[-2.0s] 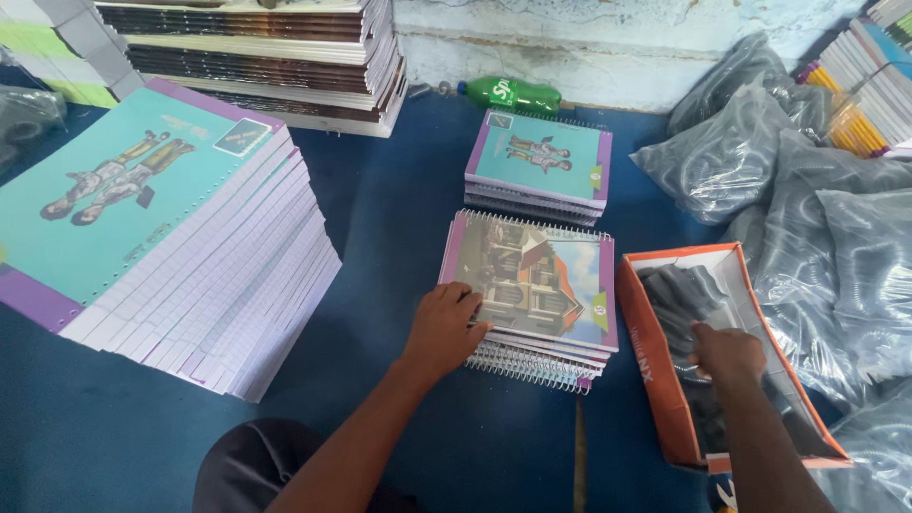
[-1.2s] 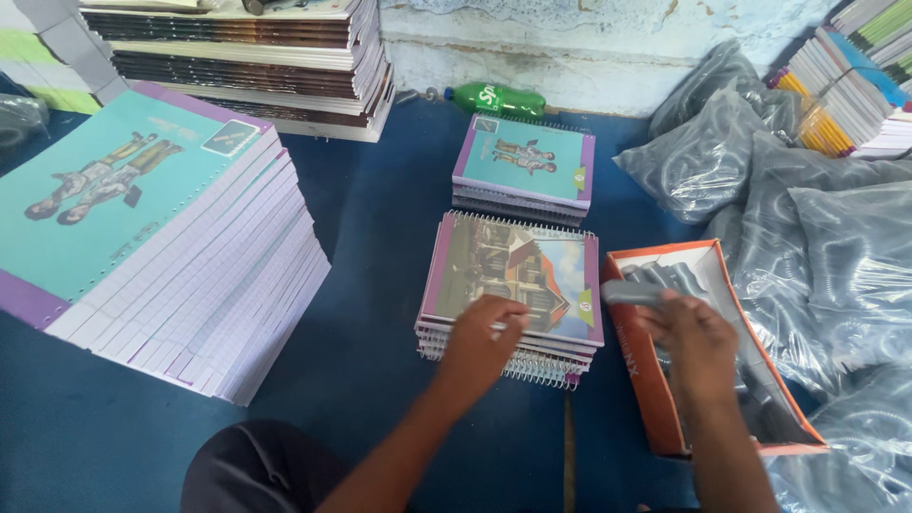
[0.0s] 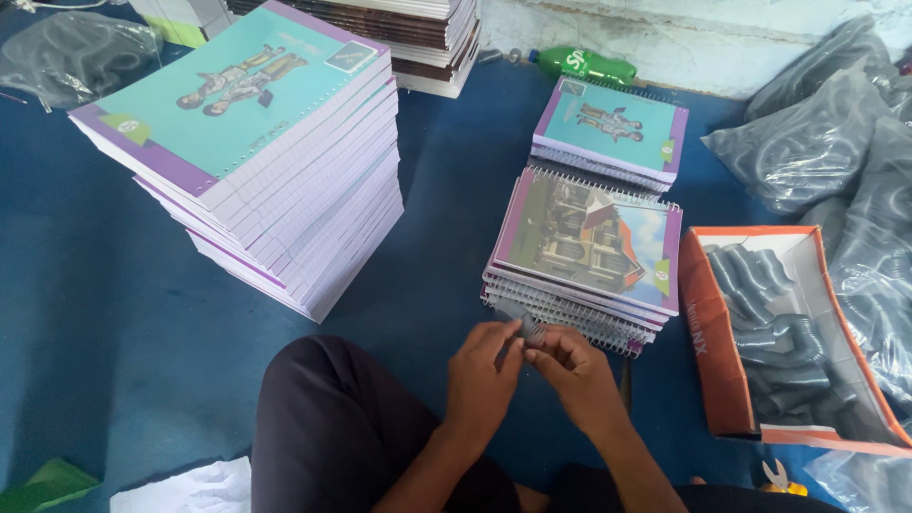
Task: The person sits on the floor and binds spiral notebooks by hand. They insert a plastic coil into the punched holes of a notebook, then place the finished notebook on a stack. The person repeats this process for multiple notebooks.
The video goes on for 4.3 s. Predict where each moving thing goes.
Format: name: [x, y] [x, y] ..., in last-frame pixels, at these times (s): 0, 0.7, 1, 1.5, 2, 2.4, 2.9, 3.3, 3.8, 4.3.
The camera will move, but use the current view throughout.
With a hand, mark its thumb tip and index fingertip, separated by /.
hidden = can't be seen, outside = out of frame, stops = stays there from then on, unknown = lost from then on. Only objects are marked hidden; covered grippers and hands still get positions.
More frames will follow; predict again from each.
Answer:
clear plastic spiral coil: [524, 323] [518, 332] [512, 323] [507, 338] [503, 345] [504, 333] [520, 303] [536, 304] [531, 316] [524, 331]
left hand: [518, 341]/[517, 321] [498, 337]/[505, 314] [501, 340]/[495, 327] [503, 352]/[497, 345] [504, 358]/[498, 355] [480, 338]/[473, 335] [420, 287]/[413, 287] [395, 281]/[388, 284] [475, 308]/[468, 306] [508, 332]/[500, 330]
right hand: [532, 355]/[528, 341] [527, 360]/[521, 356] [525, 362]/[517, 356] [524, 363]/[516, 364] [520, 363]/[519, 358] [553, 347]/[545, 351] [681, 324]/[680, 329] [743, 340]/[742, 343] [613, 327]/[612, 332] [564, 336]/[561, 329]

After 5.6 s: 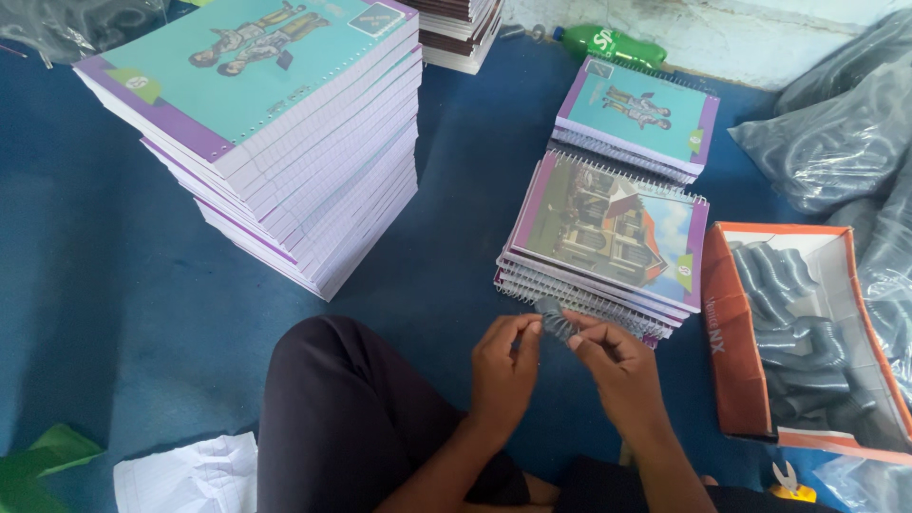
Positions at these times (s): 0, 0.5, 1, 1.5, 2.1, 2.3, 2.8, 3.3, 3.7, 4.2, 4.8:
clear plastic spiral coil: [557, 321] [551, 317] [557, 306] [566, 304] [560, 318] [559, 322] [543, 318] [551, 319] [563, 321] stops
left hand: [537, 326]/[542, 321] [540, 327]/[543, 321] [474, 289]/[469, 297] [429, 274]/[428, 285] [541, 323]/[535, 322] [540, 322]/[535, 321] [549, 333]/[542, 327] [563, 345]/[556, 342] [557, 340]/[553, 330] [545, 327]/[543, 315] [543, 329]/[540, 320]
right hand: [579, 342]/[575, 352] [582, 340]/[576, 345] [678, 329]/[668, 329] [746, 341]/[734, 333] [592, 336]/[596, 337] [589, 339]/[592, 341] [565, 339]/[567, 324] [570, 338]/[566, 329] [586, 340]/[581, 340] [583, 349]/[581, 353] [577, 352]/[576, 358]

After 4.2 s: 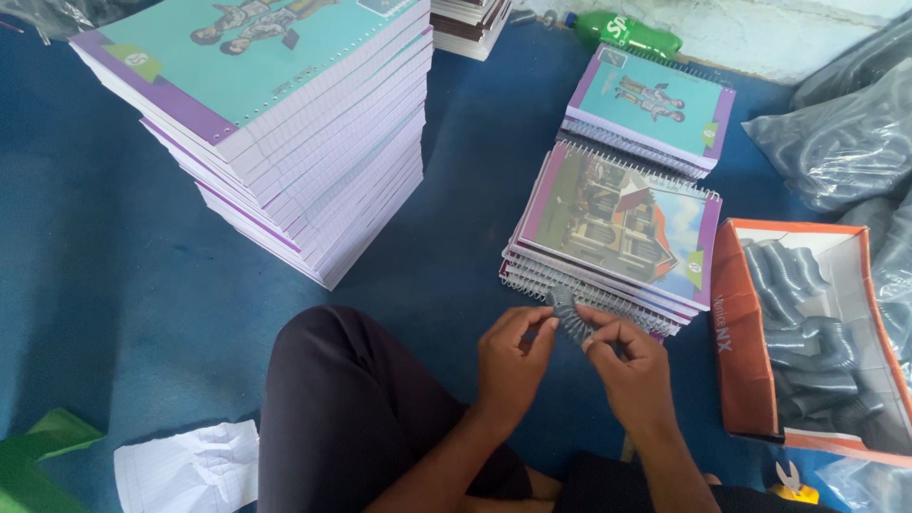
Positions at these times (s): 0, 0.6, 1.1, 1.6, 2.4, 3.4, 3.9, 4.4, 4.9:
clear plastic spiral coil: [571, 319] [567, 318] [571, 311] [587, 306] [584, 302] [559, 315] [579, 316] [576, 328] [576, 327]
left hand: [553, 321]/[551, 308] [551, 323]/[547, 314] [528, 300]/[519, 308] [459, 265]/[453, 274] [440, 254]/[436, 267] [565, 334]/[554, 335] [567, 336]/[563, 327] [558, 320]/[554, 310] [556, 328]/[560, 314]
right hand: [590, 343]/[588, 348] [584, 346]/[583, 353] [618, 329]/[610, 336] [735, 327]/[720, 324] [736, 327]/[721, 322] [575, 330]/[576, 322] [593, 331]/[589, 329] [587, 342]/[586, 350] [585, 344]/[584, 349]

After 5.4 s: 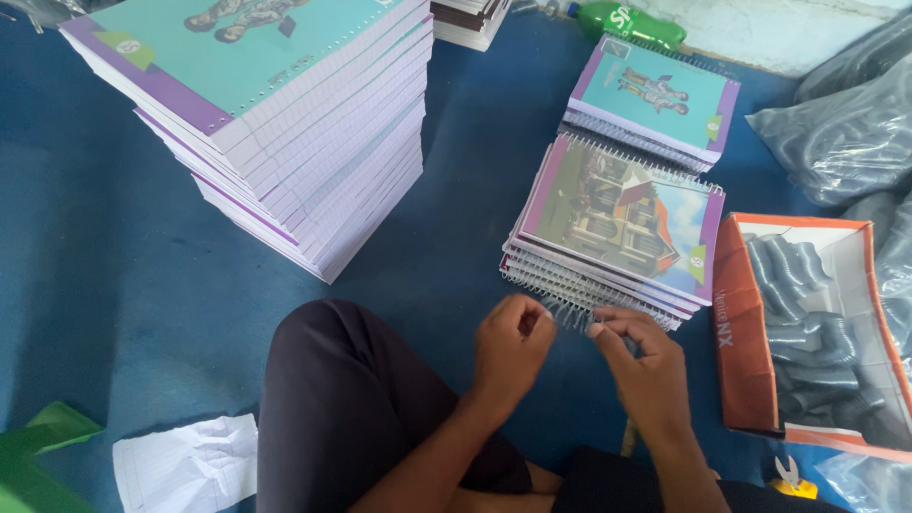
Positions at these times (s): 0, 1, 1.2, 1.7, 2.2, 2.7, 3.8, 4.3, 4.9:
clear plastic spiral coil: [574, 315] [609, 296] [609, 292] [599, 309] [577, 343] [591, 332] [611, 311] [616, 294] [618, 311]
left hand: [549, 317]/[543, 318] [458, 249]/[456, 254] [434, 245]/[434, 252] [519, 281]/[513, 287] [564, 323]/[554, 322] [586, 346]/[582, 335] [503, 272]/[508, 272] [406, 244]/[410, 246] [522, 278]/[519, 276]
right hand: [597, 330]/[596, 334] [758, 342]/[763, 322] [788, 335]/[789, 321] [647, 329]/[648, 323] [594, 332]/[600, 321] [600, 328]/[591, 326] [702, 323]/[689, 312] [795, 335]/[784, 330] [664, 318]/[655, 308]

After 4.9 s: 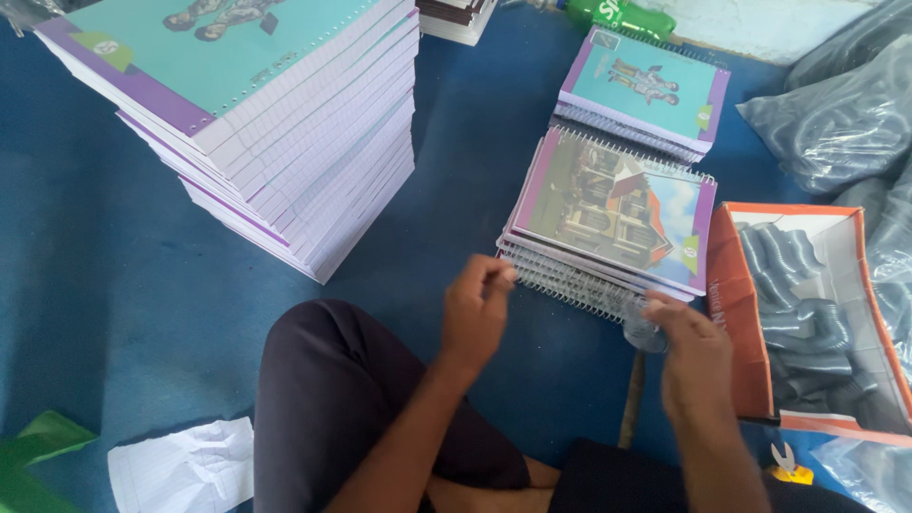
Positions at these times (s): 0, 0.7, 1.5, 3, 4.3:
clear plastic spiral coil: [606, 302] [578, 333] [549, 311] [465, 321] [465, 321]
left hand: [511, 271]/[509, 270] [565, 320]/[560, 297] [504, 293]/[510, 285] [167, 143]/[186, 155] [177, 142]/[193, 142]
right hand: [655, 308]/[645, 299] [593, 312]/[590, 302] [616, 326]/[610, 313] [243, 128]/[259, 63] [204, 141]/[184, 77]

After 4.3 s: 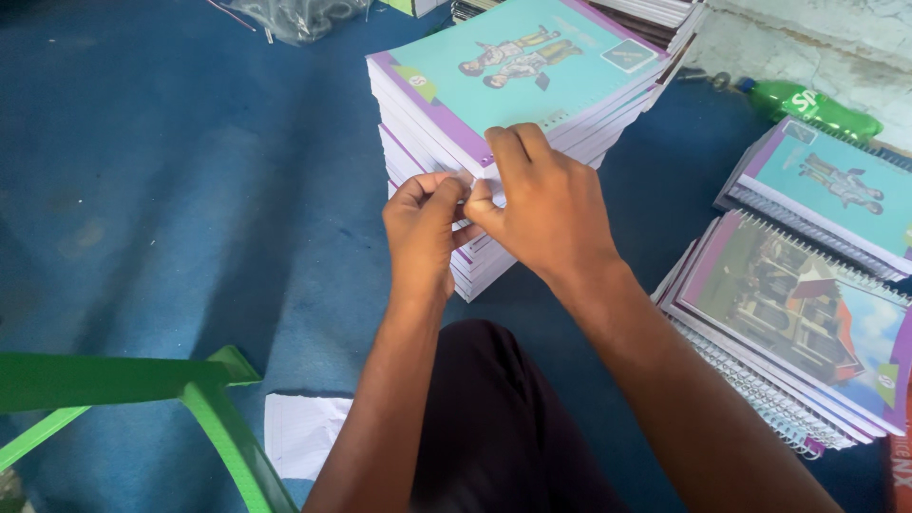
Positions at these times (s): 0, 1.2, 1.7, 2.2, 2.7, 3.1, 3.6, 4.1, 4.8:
unbound teal and purple notebook: [522, 68] [519, 69] [521, 69] [519, 66] [523, 55] [523, 53] [518, 51] [704, 103] [890, 285]
left hand: [455, 179]/[461, 180] [462, 160]/[460, 172] [465, 162]/[460, 171] [463, 160]/[456, 174] [427, 78]/[482, 135] [464, 65]/[478, 73] [466, 88]/[465, 73] [606, 123]/[608, 107] [780, 260]/[785, 234]
right hand: [484, 185]/[495, 135] [495, 181]/[504, 124] [502, 174]/[508, 126] [502, 173]/[507, 138] [507, 134]/[520, 104] [511, 134]/[523, 97] [619, 139]/[634, 97] [846, 222]/[813, 206] outside

